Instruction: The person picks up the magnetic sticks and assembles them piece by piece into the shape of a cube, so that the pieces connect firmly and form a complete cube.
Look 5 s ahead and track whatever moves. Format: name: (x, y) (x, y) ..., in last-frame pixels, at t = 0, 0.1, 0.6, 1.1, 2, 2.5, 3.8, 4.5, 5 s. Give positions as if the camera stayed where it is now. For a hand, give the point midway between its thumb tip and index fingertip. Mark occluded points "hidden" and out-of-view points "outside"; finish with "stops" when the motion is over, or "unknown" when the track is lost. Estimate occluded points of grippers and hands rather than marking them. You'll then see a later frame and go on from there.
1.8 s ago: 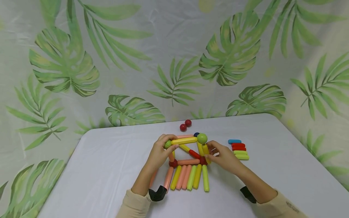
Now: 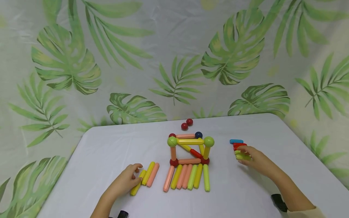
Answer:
long yellow magnetic stick: (139, 182) (138, 183) (139, 172) (138, 164) (165, 162) (184, 158) (186, 161) (186, 158) (186, 152)
short lime magnetic stick: (243, 157) (243, 158) (232, 158) (204, 162) (196, 159) stops
left hand: (146, 171) (147, 174) (144, 171) (142, 158) (164, 160) (182, 156) (191, 160) (178, 149) (180, 145)
right hand: (238, 155) (241, 158) (233, 159) (206, 162) (197, 159) (196, 159) (196, 160) (194, 160) (194, 155)

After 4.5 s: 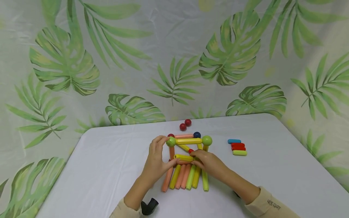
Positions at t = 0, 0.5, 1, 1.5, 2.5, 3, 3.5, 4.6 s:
long yellow magnetic stick: (184, 158) (184, 152) (184, 151) (184, 151) (182, 149) stops
long pink magnetic stick: (167, 180) (167, 180) (167, 180) (167, 180) (160, 185) (156, 188) hidden (155, 193)
long yellow magnetic stick: (174, 177) (174, 177) (174, 177) (174, 177) (174, 177) (174, 177) hidden (168, 182)
long pink magnetic stick: (180, 177) (180, 177) (180, 177) (180, 177) (180, 177) (180, 177) hidden (173, 180)
long lime magnetic stick: (191, 177) (191, 177) (191, 177) (191, 177) (191, 177) (191, 177) (190, 181) (180, 211)
long lime magnetic stick: (205, 180) (205, 180) (205, 180) (205, 180) (200, 183) (199, 186) (199, 186) hidden
left hand: (177, 149) (179, 145) (177, 143) (177, 141) (172, 158) (170, 167) (193, 178) (205, 183)
right hand: (192, 160) (193, 155) (192, 155) (206, 140) (203, 147) stops

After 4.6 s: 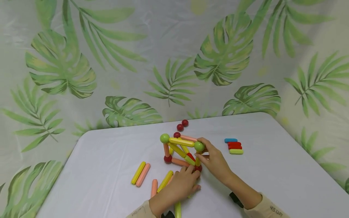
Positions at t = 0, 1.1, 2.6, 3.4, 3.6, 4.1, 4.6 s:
magnetic stick and ball cube frame: (183, 151) (182, 152) (186, 147) (178, 144) (177, 144) (177, 145) (176, 147)
long pink magnetic stick: (171, 179) (161, 198) (162, 190) stops
long lime magnetic stick: hidden (184, 199) (184, 199) (184, 199) (184, 199) (185, 198) (178, 146)
left hand: (202, 182) (186, 168) (186, 145) (168, 138) (167, 139) (166, 140) (166, 142)
right hand: (198, 148) (197, 149) (206, 155) (197, 158) (192, 173) (192, 191) (186, 148)

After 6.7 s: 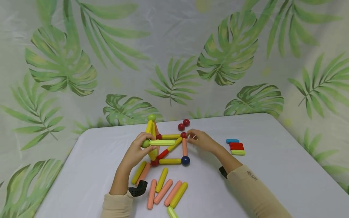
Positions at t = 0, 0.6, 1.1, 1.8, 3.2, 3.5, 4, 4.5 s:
long yellow magnetic stick: (179, 195) (179, 195) (179, 195) (179, 195) (178, 199) (180, 178) (186, 150) (184, 152)
red magnetic ball: (182, 127) (181, 126) (183, 124) (182, 138) (182, 139) (181, 139) (181, 139) (184, 140)
red magnetic ball: (187, 122) (186, 121) (195, 119) (230, 125) stops
right hand: (188, 138) (181, 125) (184, 122) (184, 136) (183, 195) (185, 180) (188, 153) (186, 152)

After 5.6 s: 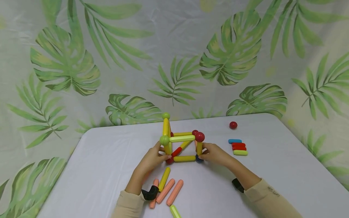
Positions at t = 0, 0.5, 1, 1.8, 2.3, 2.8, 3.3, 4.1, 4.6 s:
short lime magnetic stick: (240, 153) (240, 153) (240, 152) (232, 153) (205, 157) (197, 155) stops
long yellow magnetic stick: (142, 172) (142, 170) (143, 169) (152, 186) (152, 177) (160, 161) (173, 159) (186, 155) (185, 156)
long pink magnetic stick: (146, 174) (146, 174) (146, 174) (159, 180) stops
long pink magnetic stick: (154, 193) (154, 193) (154, 193) (161, 195) (163, 193) stops
long yellow magnetic stick: (164, 180) (164, 180) (164, 180) (169, 179) (172, 179) stops
long pink magnetic stick: (166, 191) (166, 191) (166, 191) (171, 193) stops
long yellow magnetic stick: (200, 148) (207, 145) stops
long lime magnetic stick: (182, 139) (189, 138) stops
red magnetic ball: (200, 137) (207, 136) stops
left hand: (172, 149) (172, 149) (153, 163) (161, 178) (159, 167) (162, 159) (172, 159) (184, 153) (189, 156)
right hand: (199, 154) (209, 151) (235, 148) (232, 155) (207, 158) (200, 157) stops

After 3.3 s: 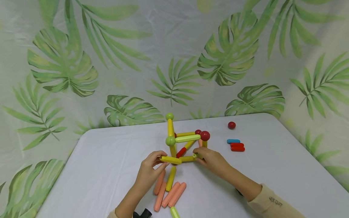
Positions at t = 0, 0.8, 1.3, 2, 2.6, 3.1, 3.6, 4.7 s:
long yellow magnetic stick: (171, 160) (183, 156) (183, 156) (187, 156) (186, 153) (185, 149) (186, 149) (181, 142)
long yellow magnetic stick: (205, 145) (205, 145) (205, 145) (205, 145) (205, 145) (205, 145) hidden (199, 155)
red magnetic ball: (205, 136) (205, 136) (205, 136) (205, 136) (205, 136) (206, 135) (206, 135) (200, 143)
left hand: (171, 159) (183, 153) (187, 157) (190, 156) (179, 145) (178, 142) (177, 140) (175, 127)
right hand: (196, 156) (196, 156) (196, 156) (195, 156) (194, 155) (194, 154) (202, 149) (201, 150)

